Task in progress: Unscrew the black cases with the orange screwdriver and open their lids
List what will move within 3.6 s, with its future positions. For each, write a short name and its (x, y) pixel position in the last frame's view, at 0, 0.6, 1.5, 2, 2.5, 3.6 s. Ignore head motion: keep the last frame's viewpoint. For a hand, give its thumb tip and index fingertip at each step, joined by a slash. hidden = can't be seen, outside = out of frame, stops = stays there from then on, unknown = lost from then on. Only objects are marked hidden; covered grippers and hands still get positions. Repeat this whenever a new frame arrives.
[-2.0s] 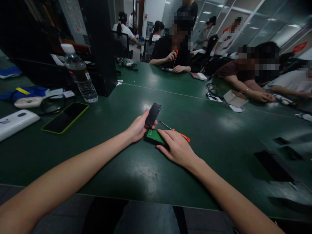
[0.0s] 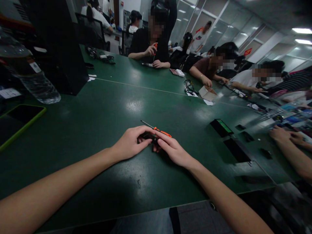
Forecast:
flat black case lid: (152, 138) (189, 130) (219, 124) (219, 123) (221, 123) (223, 126)
left hand: (151, 140)/(155, 135) (149, 137)/(153, 136) (149, 137)/(152, 140) (150, 136)/(152, 139) (148, 137)/(151, 140) (146, 140)/(151, 141)

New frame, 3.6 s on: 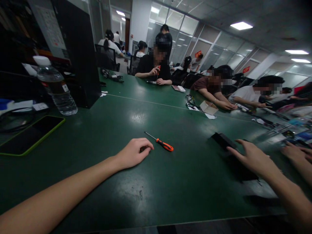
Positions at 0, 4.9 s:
closed black case: (242, 168) (154, 156)
left hand: (150, 150)/(154, 151) (155, 158)/(163, 152)

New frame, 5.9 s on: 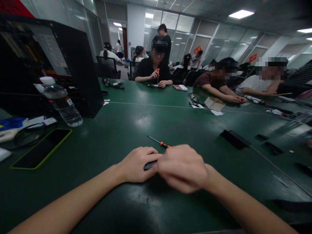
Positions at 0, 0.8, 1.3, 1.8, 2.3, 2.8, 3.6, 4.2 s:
orange and black screwdriver: (163, 144) (161, 149) (163, 146) (178, 133) (189, 140) (186, 147) (195, 160) (184, 141)
closed black case: (152, 166) (158, 161) stops
left hand: (158, 169)/(166, 159) (160, 168)/(164, 150) (161, 166)/(161, 152) (159, 164)/(159, 153) (160, 163)/(161, 152) (162, 165)/(163, 153) (158, 162)/(160, 149) (160, 163)/(160, 153)
right hand: (162, 172)/(155, 168) (170, 152)/(164, 149) (169, 151)/(166, 149) (189, 127)/(185, 125) (201, 137)/(199, 126) (188, 156)/(189, 150) (166, 180)/(173, 175) (177, 129)/(184, 131)

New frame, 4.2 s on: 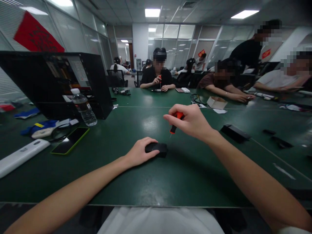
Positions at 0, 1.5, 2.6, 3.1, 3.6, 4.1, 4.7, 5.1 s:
orange and black screwdriver: (174, 129) (169, 130) (164, 130) (163, 130) (162, 130) (158, 136) stops
left hand: (159, 151)/(159, 144) (159, 153)/(159, 146) (159, 153)/(160, 145) (159, 153)/(160, 145) (159, 154)/(160, 145) (159, 154)/(160, 145) (158, 151)/(161, 145) (155, 146)/(158, 149)
right hand: (164, 117)/(171, 119) (168, 127)/(167, 129) (161, 130)/(158, 126) (164, 130)/(153, 123) (164, 129)/(158, 129) (162, 135)/(154, 135) (160, 133)/(155, 133) (156, 138)/(146, 132)

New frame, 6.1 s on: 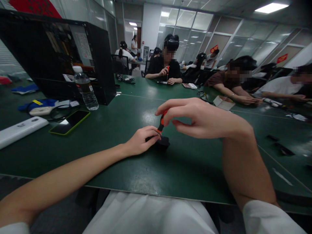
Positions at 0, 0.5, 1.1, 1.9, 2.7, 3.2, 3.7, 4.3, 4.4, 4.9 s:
orange and black screwdriver: (161, 127) (161, 127) (159, 127) (143, 138) (176, 127) (190, 130) (189, 132) (177, 135) (175, 137) (175, 139)
left hand: (159, 138)/(160, 141) (158, 137)/(161, 140) (158, 137)/(160, 140) (157, 135)/(156, 144) (164, 148)/(164, 135) (165, 146)/(162, 138) (165, 146)/(162, 139) (165, 148)/(163, 139) stops
right hand: (171, 124)/(164, 128) (170, 129)/(164, 131) (164, 129)/(158, 123) (152, 135)/(147, 115) (177, 124)/(180, 126) (194, 120)/(196, 126) (192, 120)/(195, 126) (177, 124)/(178, 130) (174, 127)/(176, 134) (175, 128)/(178, 138)

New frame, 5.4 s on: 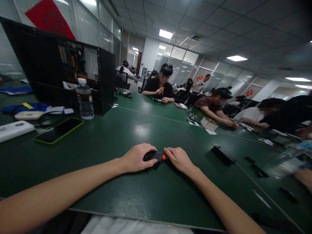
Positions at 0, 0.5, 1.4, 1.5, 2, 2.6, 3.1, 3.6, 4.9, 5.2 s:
orange and black screwdriver: (165, 157) (164, 157) (161, 153) (160, 152) (160, 152) (161, 151) (160, 153) (163, 152) (156, 147) (156, 147)
left hand: (157, 162)/(157, 154) (157, 164)/(158, 155) (154, 164)/(156, 154) (154, 164)/(156, 154) (155, 165)/(156, 154) (146, 160)/(148, 150) (147, 161)/(150, 151) (149, 162)/(151, 152) stops
right hand: (164, 149)/(168, 159) (163, 157)/(165, 157) (162, 157)/(159, 153) (161, 155)/(158, 152) (161, 156)/(159, 152) (162, 155)/(159, 151) (161, 157)/(155, 154) (164, 156)/(161, 152) (157, 166)/(154, 152) (156, 164)/(155, 154)

